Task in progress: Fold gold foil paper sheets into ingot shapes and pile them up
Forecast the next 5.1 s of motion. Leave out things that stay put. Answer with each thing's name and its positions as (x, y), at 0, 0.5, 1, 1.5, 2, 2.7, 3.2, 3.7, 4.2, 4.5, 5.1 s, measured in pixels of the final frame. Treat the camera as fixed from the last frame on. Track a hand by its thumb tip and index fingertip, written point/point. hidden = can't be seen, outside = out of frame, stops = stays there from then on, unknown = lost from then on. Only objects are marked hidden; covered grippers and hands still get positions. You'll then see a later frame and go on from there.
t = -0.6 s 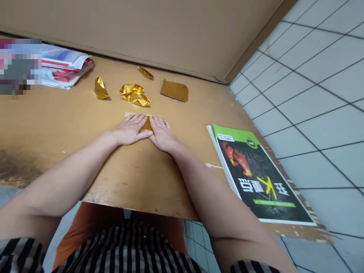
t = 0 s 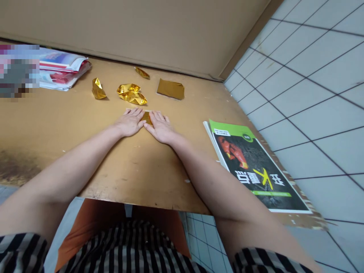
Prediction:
left hand: (145, 120)/(143, 111) (146, 119)/(147, 109) (150, 117)/(145, 111) (151, 119)/(146, 109) (139, 115)/(140, 108) (138, 115)/(141, 111) (152, 122)/(149, 111) (146, 120)/(143, 112) (143, 120)/(144, 112) (142, 118)/(141, 110) (153, 127)/(150, 114)
right hand: (141, 123)/(146, 113) (136, 113)/(136, 107) (147, 118)/(146, 110) (147, 118)/(147, 109) (149, 119)/(149, 112) (134, 120)/(138, 112) (143, 121)/(140, 111) (151, 118)/(150, 111) (135, 122)/(137, 112) (143, 118)/(144, 112) (147, 120)/(147, 112)

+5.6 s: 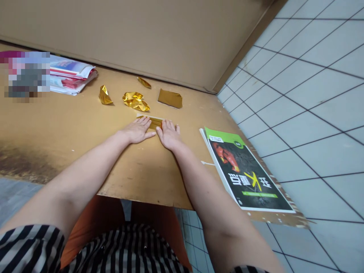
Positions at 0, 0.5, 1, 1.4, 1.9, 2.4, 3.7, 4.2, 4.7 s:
left hand: (155, 132)/(150, 121) (155, 132)/(150, 121) (158, 136)/(154, 123) (155, 136)/(149, 122) (155, 136)/(149, 123) (156, 133)/(150, 122) (147, 130)/(145, 125) (146, 130)/(145, 127) (148, 130)/(145, 128)
right hand: (155, 126)/(158, 120) (153, 129)/(153, 122) (152, 128)/(152, 121) (153, 129)/(153, 122) (152, 128)/(151, 120) (154, 131)/(152, 123) (151, 130)/(148, 124) (157, 125)/(156, 120) (154, 130)/(153, 126)

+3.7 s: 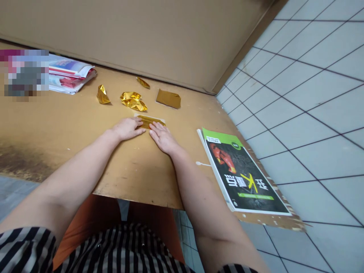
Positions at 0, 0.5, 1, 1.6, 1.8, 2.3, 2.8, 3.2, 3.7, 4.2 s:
left hand: (144, 130)/(143, 125) (143, 130)/(143, 127) (145, 130)/(142, 128) (145, 128)/(144, 127) (143, 129)/(144, 127) (143, 128)/(142, 128) (153, 135)/(150, 124) (150, 135)/(149, 125) (148, 135)/(149, 124) (142, 125)/(139, 119)
right hand: (148, 130)/(146, 124) (154, 125)/(153, 120) (151, 129)/(150, 125) (153, 128)/(151, 126) (146, 127)/(145, 123) (148, 128)/(150, 122) (148, 131)/(148, 123) (151, 131)/(150, 123) (143, 131)/(145, 123) (151, 132)/(152, 124)

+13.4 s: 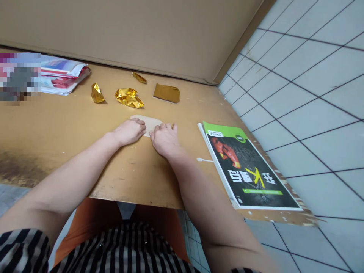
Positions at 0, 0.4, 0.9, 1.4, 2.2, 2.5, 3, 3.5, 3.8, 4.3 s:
right hand: (151, 131)/(155, 130) (152, 129)/(154, 128) (146, 129)/(143, 122) (156, 135)/(155, 124) (158, 136)/(157, 126) (158, 135)/(157, 126) (158, 132)/(156, 128) (159, 124)/(158, 130) (161, 124)/(158, 127) (161, 126)/(159, 123)

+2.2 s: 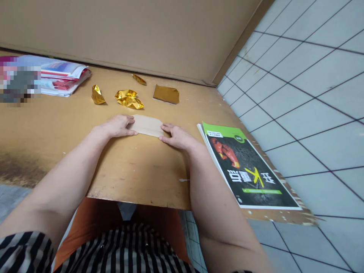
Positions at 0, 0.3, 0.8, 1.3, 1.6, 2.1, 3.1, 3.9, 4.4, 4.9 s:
gold foil paper sheet with beige backing: (147, 126) (147, 126) (147, 123) (148, 124) (148, 123) (147, 122) (146, 120) (145, 119) (147, 123) (144, 119)
left hand: (137, 133)/(133, 128) (136, 133)/(133, 129) (138, 127)/(134, 126) (137, 123)/(134, 124) (135, 120)/(133, 123) (131, 121)/(134, 115) unknown
right hand: (158, 137)/(157, 127) (158, 136)/(157, 127) (158, 133)/(156, 129) (159, 125)/(158, 131) (161, 124)/(158, 128) (161, 127)/(159, 124) (136, 130)/(140, 120) (146, 131)/(150, 121) (145, 129)/(148, 121) (136, 124)/(136, 117)

